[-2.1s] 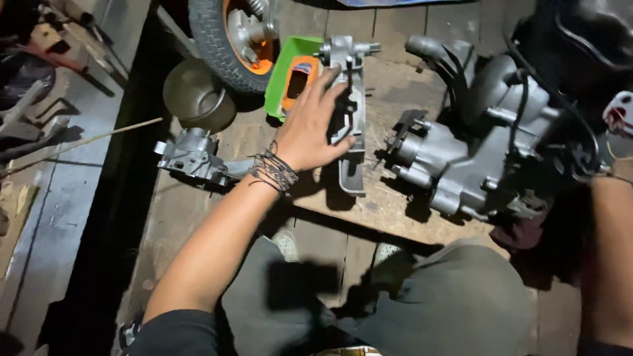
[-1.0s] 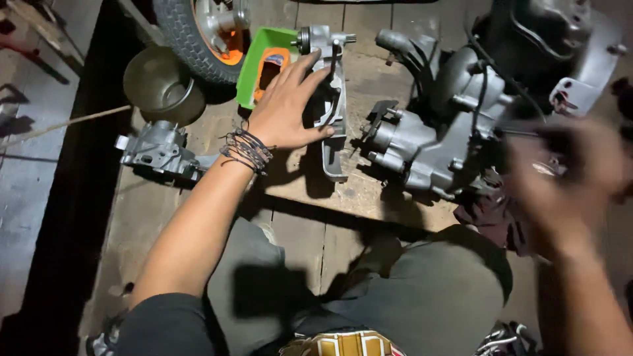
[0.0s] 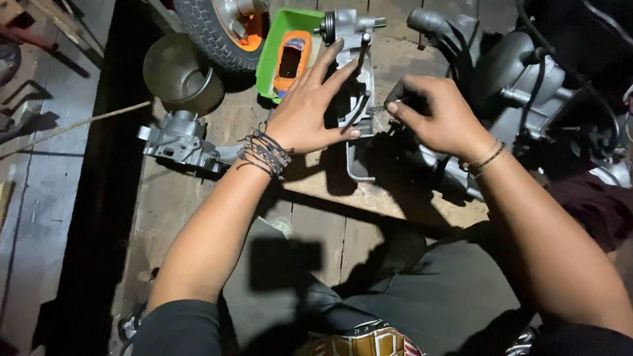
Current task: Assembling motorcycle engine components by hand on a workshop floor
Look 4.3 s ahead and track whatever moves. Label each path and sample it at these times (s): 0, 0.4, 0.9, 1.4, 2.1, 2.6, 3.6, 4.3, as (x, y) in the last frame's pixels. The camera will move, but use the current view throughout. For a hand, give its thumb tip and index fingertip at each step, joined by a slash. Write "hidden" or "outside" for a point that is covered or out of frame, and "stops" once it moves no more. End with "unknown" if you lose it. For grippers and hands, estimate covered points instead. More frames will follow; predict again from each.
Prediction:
black-handled screwdriver: (399, 104) (407, 102) (411, 96) (406, 98) (403, 104) (420, 88) (403, 103) (404, 98)
right hand: (388, 105)/(402, 104) (389, 104)/(393, 104) (398, 89)/(415, 93) (402, 103)/(417, 100) (388, 107)/(397, 101) (407, 88)/(419, 90) (390, 108)/(396, 101) (399, 105)/(414, 94)

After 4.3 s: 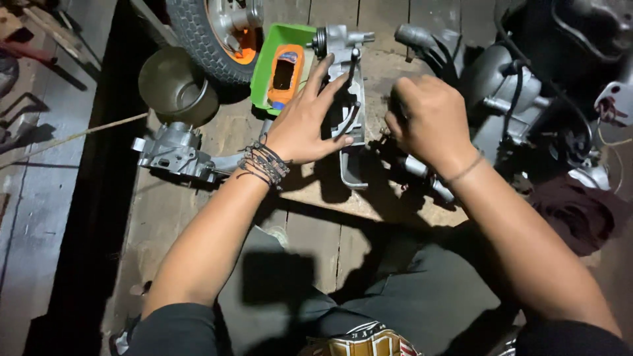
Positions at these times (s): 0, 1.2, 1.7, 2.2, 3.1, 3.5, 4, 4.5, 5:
black-handled screwdriver: (396, 107) (385, 117) (401, 105) (385, 112) (395, 106) (400, 110) (404, 99) (405, 96) (389, 104)
right hand: (391, 113)/(405, 102) (384, 128)/(393, 119) (400, 113)/(410, 110) (384, 123)/(396, 109) (402, 107)/(404, 100) (385, 110)/(391, 105) (389, 102)/(401, 75) (397, 98)/(406, 93) (372, 109)/(384, 89)

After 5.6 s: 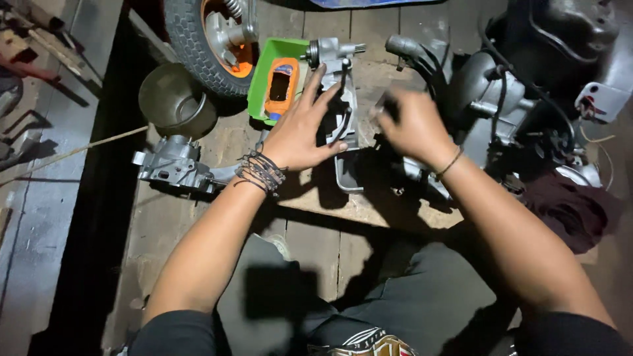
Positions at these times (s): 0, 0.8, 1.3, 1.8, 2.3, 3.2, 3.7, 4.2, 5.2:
black-handled screwdriver: (389, 109) (383, 113) (376, 119) (378, 121) (381, 120) (383, 112) (376, 120) (385, 119) (397, 99)
right hand: (370, 111)/(376, 93) (371, 116)/(380, 109) (362, 120)/(375, 121) (363, 126)/(372, 104) (368, 129)/(375, 121) (376, 117)/(385, 110) (368, 128)/(381, 119) (376, 126)/(385, 119) (381, 108)/(394, 102)

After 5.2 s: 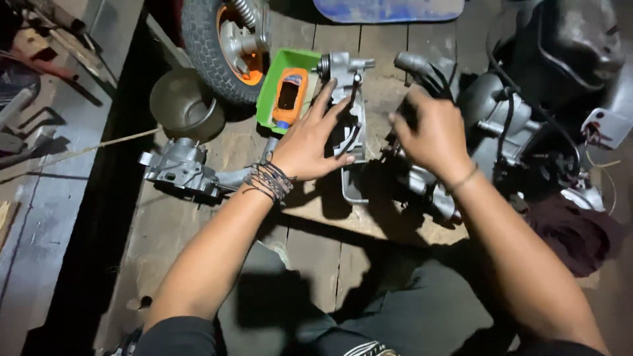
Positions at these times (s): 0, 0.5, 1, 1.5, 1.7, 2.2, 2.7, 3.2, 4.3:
black-handled screwdriver: (405, 114) (404, 110) (397, 116) (389, 128) (384, 135) (402, 122) (407, 113) stops
right hand: (390, 121)/(402, 116) (390, 114)/(401, 107) (387, 121)/(398, 111) (381, 134)/(389, 123) (373, 143)/(382, 134) (393, 130)/(404, 122) (396, 116)/(409, 107) (388, 117)/(401, 110) (393, 112)/(404, 110)

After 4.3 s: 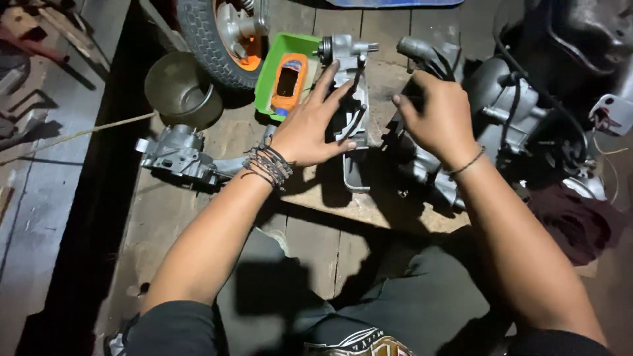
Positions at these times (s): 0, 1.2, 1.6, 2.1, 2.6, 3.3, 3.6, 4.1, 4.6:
black-handled screwdriver: (409, 97) (396, 102) (393, 105) (389, 108) (391, 121) (386, 123) (382, 121) (383, 125) (387, 120)
right hand: (398, 96)/(409, 94) (391, 101)/(391, 96) (397, 118)/(394, 98) (397, 110)/(382, 102) (395, 127)/(389, 118) (398, 134)/(388, 121) (399, 129)/(390, 118) (392, 135)/(390, 118) (401, 138)/(391, 110)

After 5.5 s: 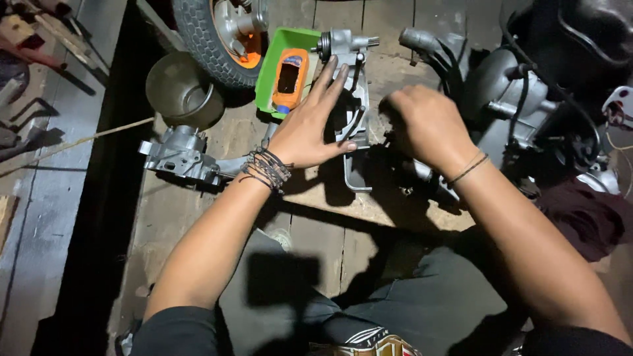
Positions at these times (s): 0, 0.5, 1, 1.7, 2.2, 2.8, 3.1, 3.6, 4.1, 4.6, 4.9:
black-handled screwdriver: (388, 109) (379, 124) (391, 112) (391, 109) (380, 120) (374, 122) (376, 117) (376, 122) (395, 107) (378, 109) (380, 110)
left hand: (358, 149)/(345, 67) (355, 147)/(352, 71) stops
right hand: (407, 117)/(394, 105) (384, 135)/(390, 123) (396, 131)/(401, 112) (396, 124)/(400, 109) (393, 128)/(392, 120) (385, 122)/(388, 124) (385, 116)/(389, 119) (390, 121)/(392, 121) (398, 109)/(404, 106) (388, 111)/(393, 108) (389, 117)/(385, 106)

